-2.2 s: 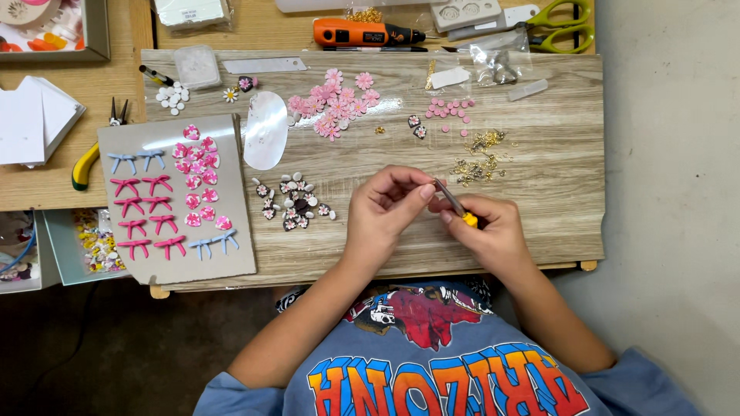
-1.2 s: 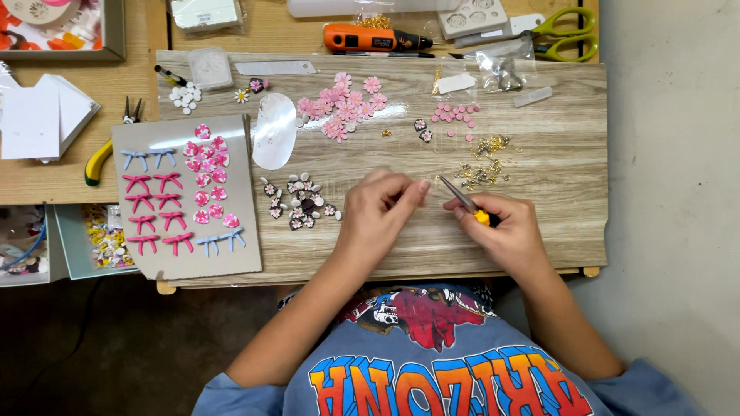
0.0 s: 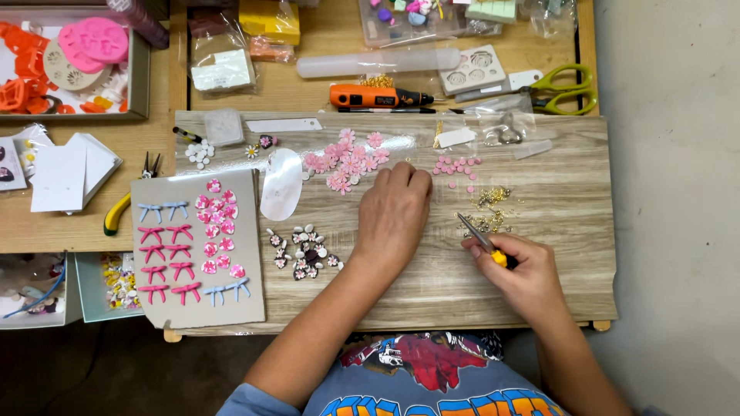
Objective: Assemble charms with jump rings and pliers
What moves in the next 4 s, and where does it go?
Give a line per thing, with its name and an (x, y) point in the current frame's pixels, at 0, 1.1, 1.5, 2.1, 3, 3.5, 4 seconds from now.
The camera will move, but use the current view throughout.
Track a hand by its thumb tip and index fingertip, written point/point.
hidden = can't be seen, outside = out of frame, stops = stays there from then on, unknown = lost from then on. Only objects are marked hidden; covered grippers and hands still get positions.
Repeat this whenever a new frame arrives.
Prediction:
yellow-handled pliers: (491, 251) (472, 285) (467, 287) (465, 288) (465, 281) (458, 283) (441, 274)
dark flower charm: hidden (429, 264) (426, 264) (425, 265) (425, 263) (421, 266) (404, 258)
small gold jump ring: (458, 214) (449, 254) (439, 255) (438, 256) (431, 251) (428, 254) (411, 247)
left hand: (423, 193)/(421, 191) (427, 269)/(425, 258) (426, 268)/(421, 253) (425, 269)/(422, 252) (419, 270)/(422, 248) (413, 257)/(424, 251) (394, 256)/(397, 244)
right hand: (470, 251)/(467, 245) (454, 302)/(445, 303) (451, 308)/(442, 309) (451, 311)/(442, 312) (440, 285)/(437, 280) (433, 281)/(430, 280) (415, 269)/(413, 267)

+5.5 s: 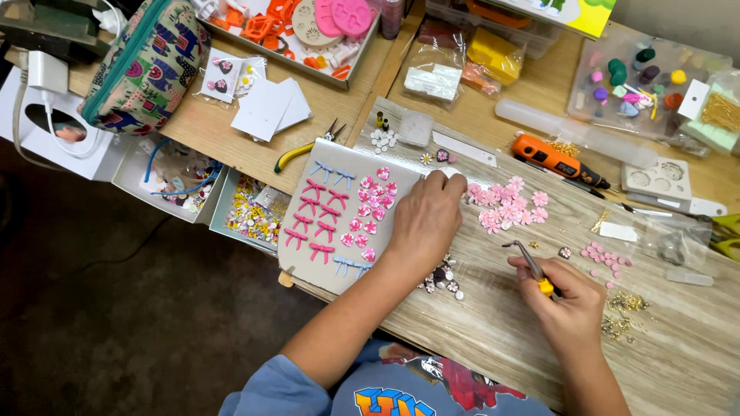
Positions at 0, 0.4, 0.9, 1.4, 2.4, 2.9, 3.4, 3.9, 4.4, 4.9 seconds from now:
yellow-handled pliers: (540, 277) (550, 282) (555, 288) (586, 341) (594, 368) (582, 371) (585, 374) stops
dark flower charm: (508, 244) (518, 246) (521, 251) (554, 300) (569, 329) (560, 334) (561, 337) stops
white round stud: hidden hidden (488, 238) (511, 261) (570, 320) (580, 340) (572, 334) (575, 337) (579, 339) (583, 342)
small gold jump ring: (517, 242) (527, 243) (531, 248) (565, 298) (580, 327) (569, 333) (572, 336) stops
left hand: (451, 206)/(456, 192) (457, 210)/(462, 201) (489, 245)/(496, 236) (542, 308)/(545, 302) (571, 327)/(585, 309) (576, 339)/(581, 330) (568, 330)/(553, 320) (568, 314)/(578, 315) (577, 329)/(580, 321) (581, 346)/(580, 330)
right hand: (523, 271)/(514, 265) (529, 275)/(523, 268) (529, 278)/(527, 272) (560, 326)/(558, 321) (565, 357)/(560, 354) (552, 366)/(545, 360) (555, 368)/(547, 363) stops

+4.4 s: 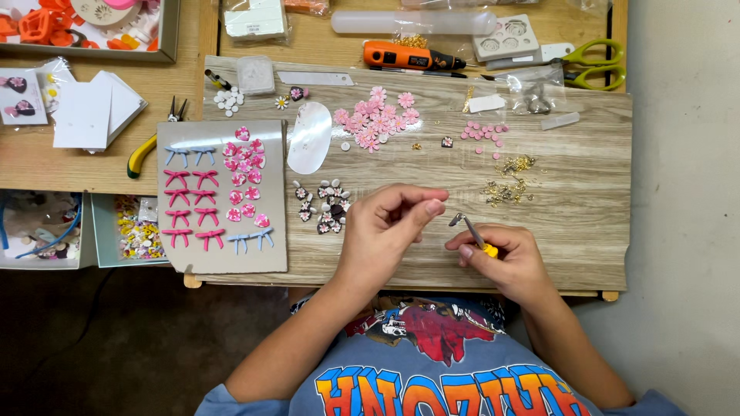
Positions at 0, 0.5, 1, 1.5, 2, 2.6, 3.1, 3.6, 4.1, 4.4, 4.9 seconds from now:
dark flower charm: (454, 221) (457, 221) (456, 221) (462, 217) (460, 220) (458, 224) (458, 233) stops
white round stud: (444, 211) (447, 212) (448, 207) (449, 204) (453, 210) (454, 215) (457, 223) stops
small gold jump ring: (462, 215) (465, 216) (465, 216) (470, 211) (468, 216) (466, 217) (466, 225) (465, 228) (462, 231) (458, 229) (463, 226)
left hand: (438, 203)/(441, 194) (446, 216)/(442, 202) (441, 209)/(447, 193) (445, 212)/(454, 184) (449, 217)/(452, 190) (452, 216)/(456, 204) (454, 220)/(457, 213) (453, 222)/(456, 223) (455, 222)/(460, 223) (454, 226)/(458, 226) (450, 221)/(452, 219)
right hand: (458, 250)/(451, 251) (459, 250)/(452, 251) (458, 251)/(453, 252) (459, 250)/(451, 249) (458, 255)/(451, 254) (455, 256)/(448, 255) (456, 260)/(450, 260) (459, 269)/(450, 270) (460, 275)/(450, 275) stops

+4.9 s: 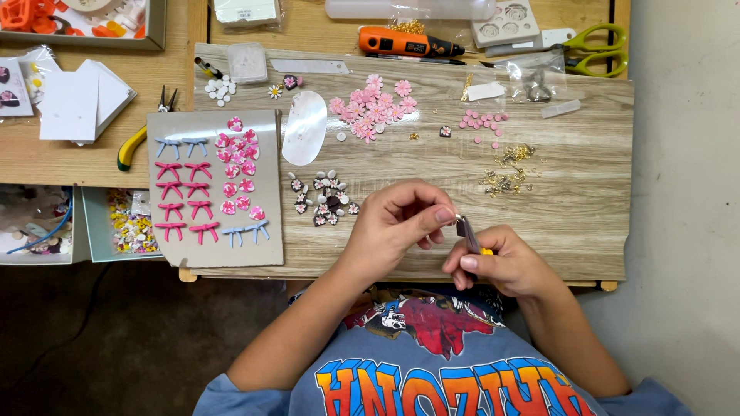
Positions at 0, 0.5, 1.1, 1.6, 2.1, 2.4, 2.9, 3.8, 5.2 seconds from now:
yellow-handled pliers: (476, 246) (475, 237) (458, 209) (486, 204) (537, 207) (534, 204) (504, 195) (496, 211) (502, 213)
dark flower charm: (460, 228) (455, 218) (472, 201) (486, 188) (486, 188) (486, 188) (483, 189) (462, 200) (447, 199)
white round stud: (457, 217) (447, 206) (436, 194) hidden hidden hidden hidden (438, 202) (424, 183)
small gold jump ring: (462, 216) (457, 208) hidden hidden hidden hidden hidden hidden (451, 197)
left hand: (449, 211)/(452, 210) (445, 203)/(445, 202) (432, 194)/(437, 194) (406, 170)/(422, 176) (419, 175)/(431, 180) (435, 184)/(447, 185) (445, 196)/(451, 190) (456, 204)/(460, 194) (428, 192)/(444, 167)
right hand: (461, 264)/(447, 270) (455, 249)/(443, 252) (438, 217)/(435, 231) (466, 211)/(457, 212) (511, 216)/(513, 214) (507, 211)/(512, 201) (482, 198)/(497, 189) (471, 219)/(488, 191) (486, 215)/(486, 199)

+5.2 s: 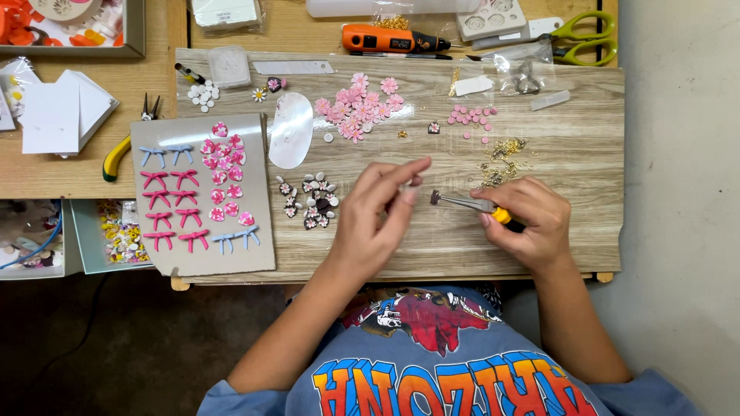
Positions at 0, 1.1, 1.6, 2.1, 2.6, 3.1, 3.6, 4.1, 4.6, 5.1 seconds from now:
yellow-handled pliers: (490, 210) (481, 220) (483, 222) (483, 221) (486, 223) (487, 230) (487, 230) (485, 228) (481, 226) (485, 209)
dark flower charm: (435, 198) (423, 216) (428, 221) (430, 224) (438, 222) (432, 229) (437, 226) (437, 221) (437, 219) (440, 214)
white round stud: (408, 184) (423, 193) (428, 205) (429, 211) (435, 213) (430, 222) (436, 219) (435, 215) (434, 212) (440, 224)
small gold jump ring: (439, 195) (428, 213) (432, 215) (434, 215) (439, 214) (434, 226) (437, 224) (438, 221) (437, 217) hidden
left hand: (413, 193)/(428, 167) (418, 191)/(422, 185) (426, 200)/(429, 197) (426, 200)/(431, 203) (428, 210)/(433, 201) (423, 227)/(424, 218) (429, 228)/(428, 222) (430, 223)/(427, 221) (429, 218)/(425, 218) (411, 194)/(410, 178)
right hand: (475, 212)/(474, 196) (466, 223)/(464, 209) (468, 225)/(464, 211) (468, 225)/(463, 213) (472, 228)/(465, 216) (473, 229)/(481, 210) (473, 231)/(473, 212) (469, 231)/(466, 213) (466, 229)/(463, 215) (469, 213)/(468, 199)

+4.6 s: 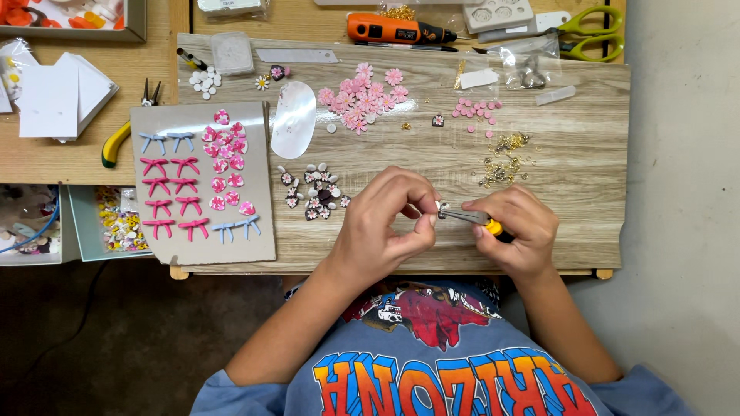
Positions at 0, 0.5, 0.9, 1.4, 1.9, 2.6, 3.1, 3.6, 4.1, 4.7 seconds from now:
yellow-handled pliers: (486, 221) (490, 204) (494, 194) (501, 196) (492, 198) (440, 195) (445, 197) (539, 192) (585, 180) (589, 181)
dark flower charm: (442, 213) (444, 208) (446, 211) (400, 210) (347, 208) (287, 194) hidden hidden hidden hidden
white round stud: (438, 206) (444, 219) (445, 221) hidden hidden hidden hidden hidden hidden hidden
left hand: (435, 211)/(431, 211) (416, 187)/(415, 171) (442, 228)/(439, 211) (445, 218)/(443, 215) (348, 201)/(351, 191) (286, 199)/(288, 191) (317, 196)/(311, 189) (460, 183)/(454, 178) (502, 163)/(503, 158) (530, 162)/(525, 166)
right hand: (470, 223)/(467, 209) (473, 208)/(473, 194) (478, 193)/(482, 181) (486, 196)/(491, 184) (479, 199)/(480, 189) (427, 195)/(425, 188) (435, 197)/(436, 192) (527, 190)/(534, 175) (571, 180)/(582, 164) (573, 178)/(585, 162)

